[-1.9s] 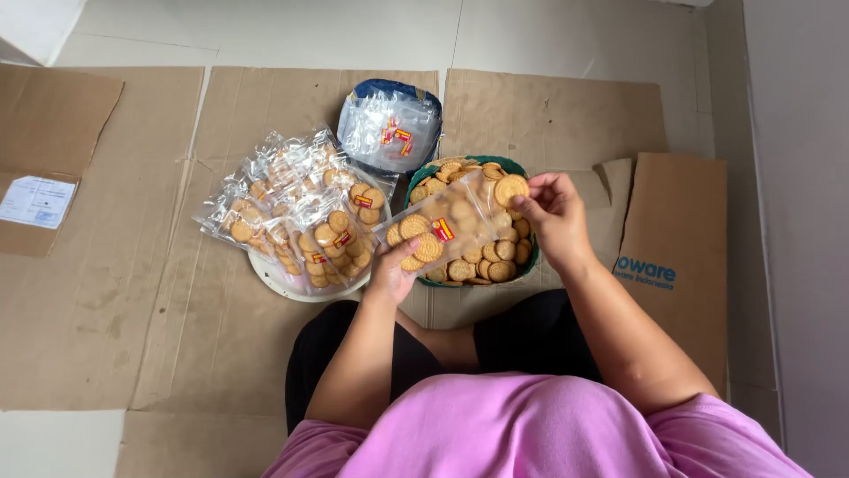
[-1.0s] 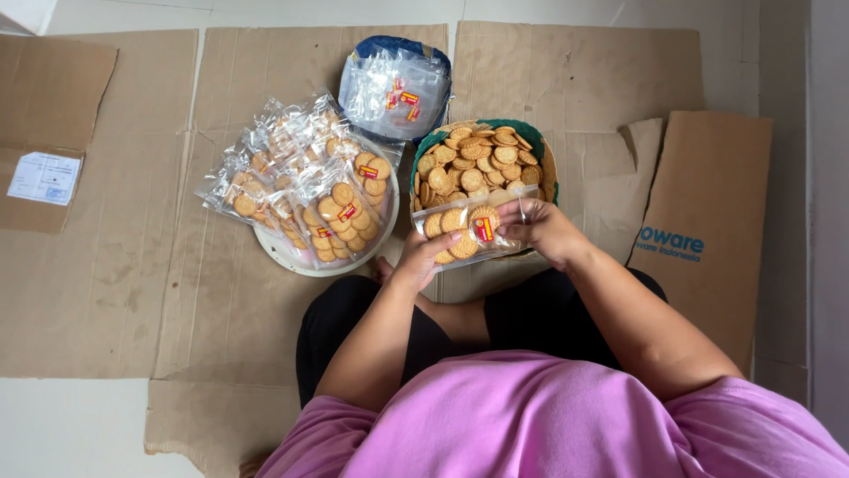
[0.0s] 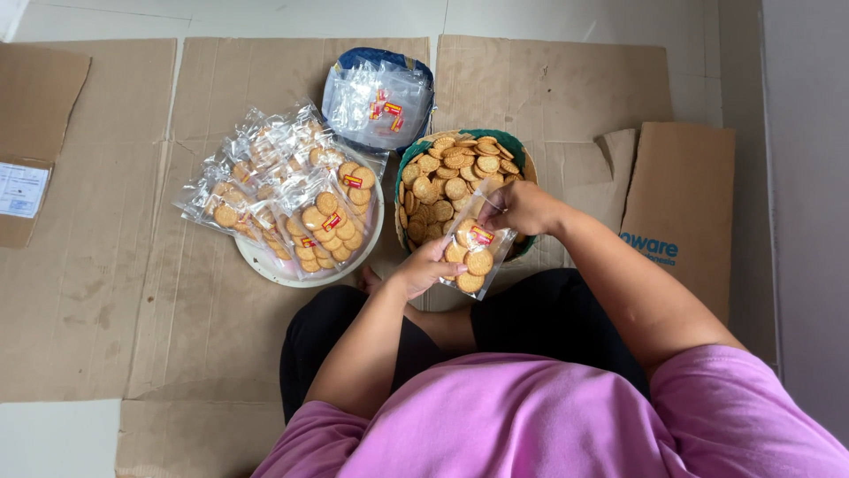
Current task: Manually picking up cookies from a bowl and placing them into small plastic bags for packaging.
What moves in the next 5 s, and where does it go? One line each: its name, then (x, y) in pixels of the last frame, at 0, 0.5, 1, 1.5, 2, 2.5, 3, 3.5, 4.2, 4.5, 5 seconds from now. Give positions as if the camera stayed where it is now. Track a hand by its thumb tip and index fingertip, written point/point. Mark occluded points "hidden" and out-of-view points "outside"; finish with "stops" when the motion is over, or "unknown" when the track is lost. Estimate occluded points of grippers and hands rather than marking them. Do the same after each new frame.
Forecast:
clear plastic bag with cookies: (475, 244) (474, 241) (463, 237) (451, 222) (443, 213) (435, 203) (454, 219) (470, 223) stops
round golden cookie: (470, 234) (464, 235) (450, 234) (437, 221) (427, 210) (418, 201) (441, 216) (454, 222) stops
round golden cookie: hidden hidden hidden hidden hidden (512, 223) (514, 194) (492, 151) (487, 165) (489, 158) (488, 172)
left hand: (467, 271)/(472, 241) (469, 270)/(471, 235) (456, 241)/(462, 237) (452, 222)/(457, 213) (435, 218)/(438, 212) (428, 206)/(431, 202) (454, 220)/(456, 206) (466, 233)/(471, 217) (465, 234)/(470, 217) (466, 235)/(470, 219) (467, 237)/(469, 226)
right hand: (487, 231)/(482, 224) (482, 221)/(473, 221) (462, 212)/(460, 203) (492, 237)/(500, 218) (501, 236)/(508, 234) (512, 230)/(515, 223) (522, 197)/(517, 190) (495, 153)/(499, 136) (495, 158)/(491, 152) (492, 150)/(491, 144) (488, 171)/(483, 165)

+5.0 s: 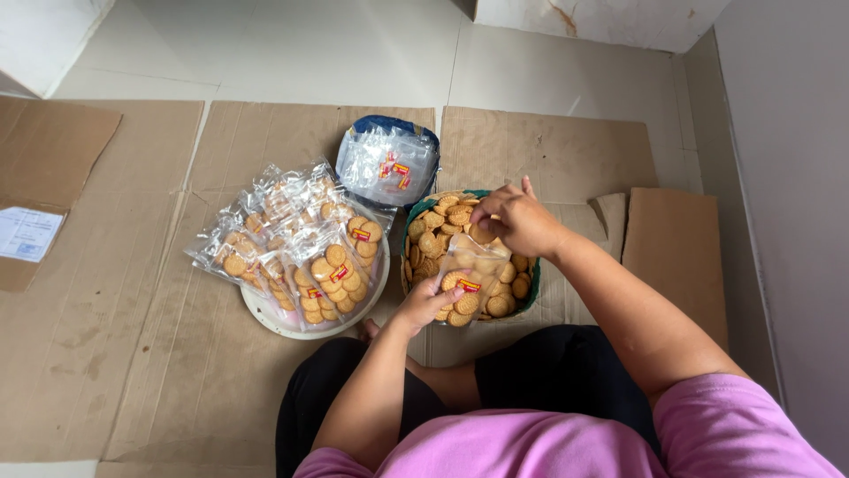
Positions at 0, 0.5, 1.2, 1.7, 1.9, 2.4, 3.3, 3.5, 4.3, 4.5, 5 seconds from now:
clear plastic bag with cookies: (468, 281) (461, 286) (461, 285) (460, 292) (458, 288) (448, 274) (443, 264) (445, 266) (447, 270) (447, 269) (455, 275)
round golden cookie: (483, 231) (471, 278) (472, 279) (472, 288) (470, 286) (458, 274) hidden hidden hidden hidden hidden
left hand: (462, 291)/(464, 280) (460, 290)/(462, 277) (465, 307)/(459, 265) (467, 297)/(461, 268) (465, 293)/(460, 269) (452, 276)/(446, 252) (444, 266)/(437, 243) (444, 267)/(438, 244) (451, 273)/(446, 244) (455, 277)/(444, 246) (462, 290)/(454, 250)
right hand: (483, 230)/(478, 225) (473, 290)/(466, 281) (466, 274)/(462, 265) (470, 275)/(465, 273) (470, 272)/(460, 270) (491, 227)/(487, 208) (488, 308)/(482, 281) (490, 307)/(485, 282) (497, 289)/(494, 277) (502, 277)/(492, 272) (506, 216)/(510, 195)

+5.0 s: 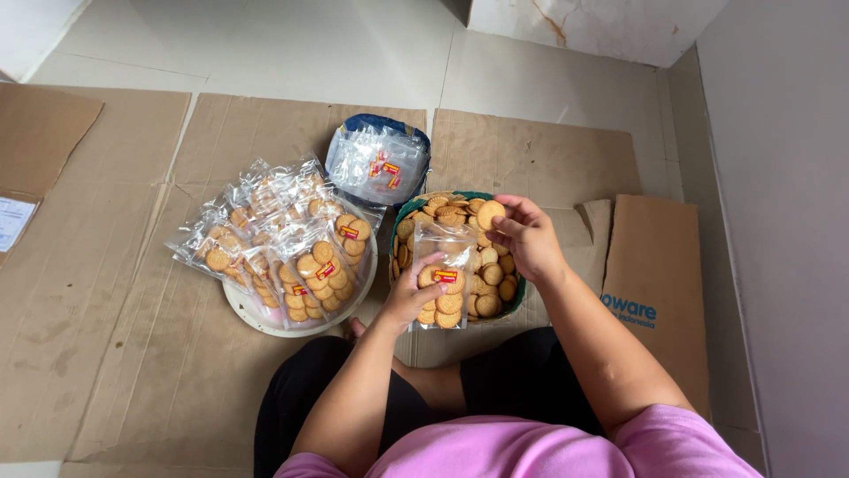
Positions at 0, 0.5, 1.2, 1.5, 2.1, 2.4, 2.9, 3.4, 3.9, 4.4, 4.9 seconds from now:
clear plastic bag with cookies: (442, 276) (447, 280) (450, 297) (447, 294) (446, 292) (445, 294) (440, 293) (414, 273) (422, 279) (428, 284) (448, 303)
round golden cookie: (491, 215) (465, 221) (458, 275) (444, 272) (438, 273) (439, 275) (433, 273) (396, 257) (408, 262) (416, 267) (442, 286)
round golden cookie: hidden hidden hidden hidden hidden hidden hidden hidden hidden (485, 273) (497, 242)
left hand: (448, 291)/(441, 252) (452, 295)/(447, 257) (454, 308)/(452, 277) (455, 306)/(452, 275) (446, 289)/(446, 282) (449, 289)/(449, 287) (441, 286)/(441, 286) (405, 258)/(404, 247) (411, 267)/(412, 259) (414, 278)/(416, 268) (440, 303)/(449, 276)
right hand: (494, 219)/(498, 198) (462, 226)/(464, 208) (470, 274)/(466, 261) (458, 269)/(455, 258) (446, 266)/(447, 254) (455, 270)/(448, 258) (459, 264)/(458, 255) (488, 286)/(483, 279) (482, 312)/(489, 301) (489, 267)/(487, 260) (501, 243)/(505, 227)

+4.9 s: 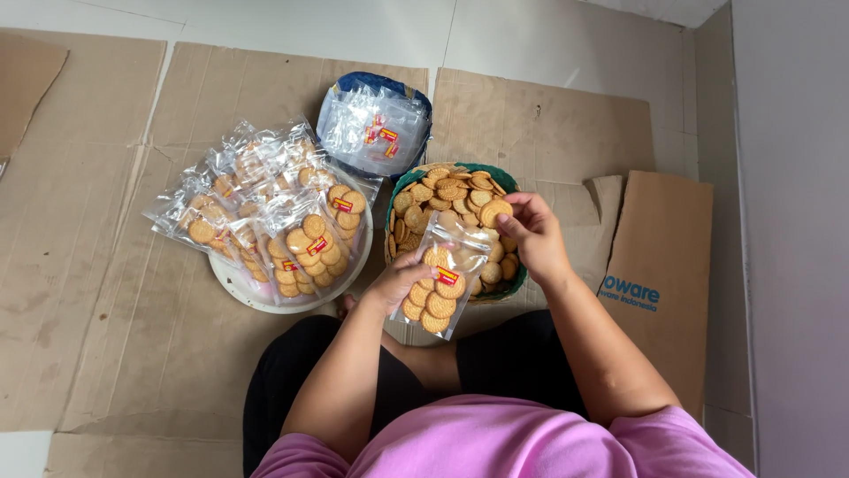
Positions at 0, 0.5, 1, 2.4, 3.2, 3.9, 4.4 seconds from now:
round golden cookie: (496, 214) (476, 234) (466, 265) hidden hidden hidden hidden
left hand: (435, 277)/(445, 248) (437, 287)/(454, 255) (437, 288)/(452, 253) (450, 281)/(450, 259) (455, 280)/(456, 260) (452, 270)/(453, 253) (446, 257)/(448, 245)
right hand: (500, 215)/(506, 198) (475, 237)/(476, 225) (464, 262)/(465, 246) (451, 269)/(455, 262) (467, 269)/(466, 261) (461, 253)/(474, 247) (448, 242)/(452, 239)

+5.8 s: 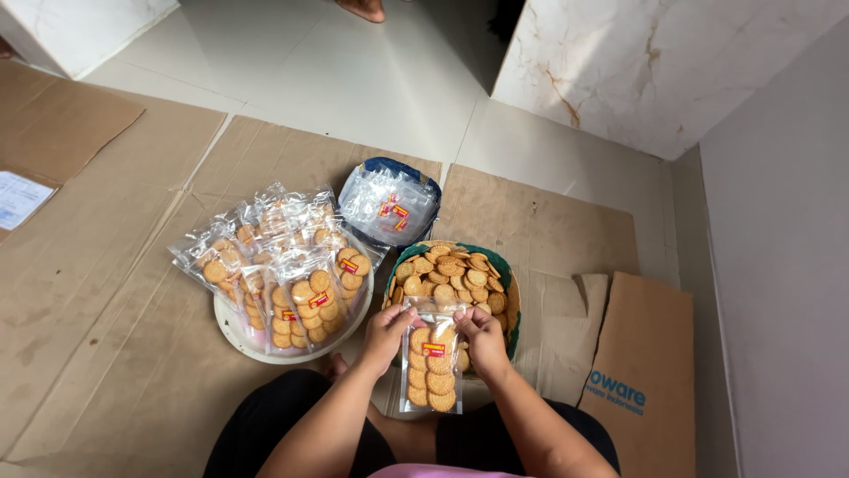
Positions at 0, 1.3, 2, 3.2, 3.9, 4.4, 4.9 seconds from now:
clear plastic bag with cookies: (431, 356) (446, 368) (449, 365) (271, 313) (249, 307) (266, 302) (266, 302)
left hand: (414, 310)/(416, 319) (419, 325)/(420, 331) (447, 373)/(444, 355) (318, 313)/(303, 295) (292, 301)/(268, 279) (389, 275)/(394, 266) (402, 229)/(390, 196)
right hand: (455, 312)/(455, 325) (457, 318)/(458, 327) (455, 317)/(461, 323) (444, 339)/(439, 331) (434, 359)/(432, 353) (426, 372)/(424, 366) (429, 370)/(425, 367)

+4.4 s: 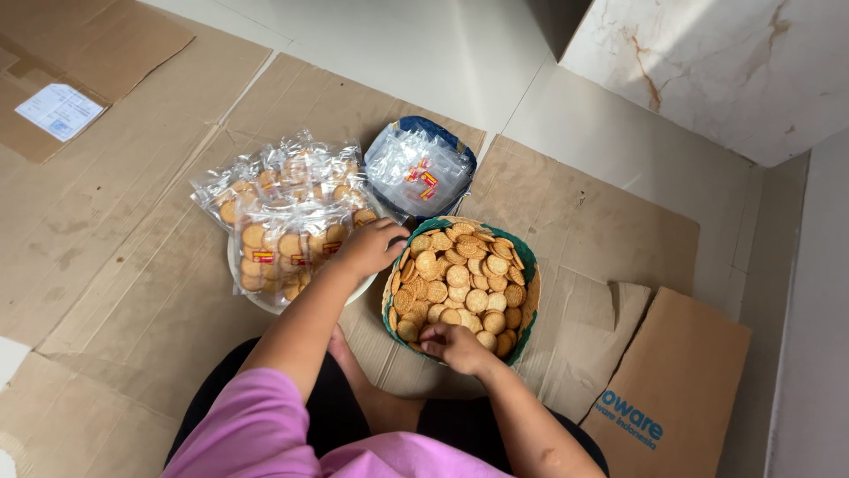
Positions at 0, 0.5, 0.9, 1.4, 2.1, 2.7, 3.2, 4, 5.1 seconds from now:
empty clear plastic bag with red label: (418, 170) (418, 170) (417, 162) (438, 255) (424, 347) (432, 364) (430, 364) (440, 336) (441, 334)
left hand: (401, 246)/(407, 238) (427, 200)/(420, 163) (412, 176)/(408, 138) (430, 246)/(423, 245) (415, 297)/(461, 302) (457, 321)/(489, 329) (458, 353)/(475, 347) (449, 315)/(468, 307) (446, 300)/(465, 307)
right hand: (423, 350)/(422, 343) (423, 350)/(420, 345) (422, 352)/(417, 345) (472, 298)/(457, 289) (441, 355)/(436, 363) (455, 347)/(465, 336) (465, 368)/(478, 357) (509, 296)/(501, 293) (469, 344)/(474, 336)

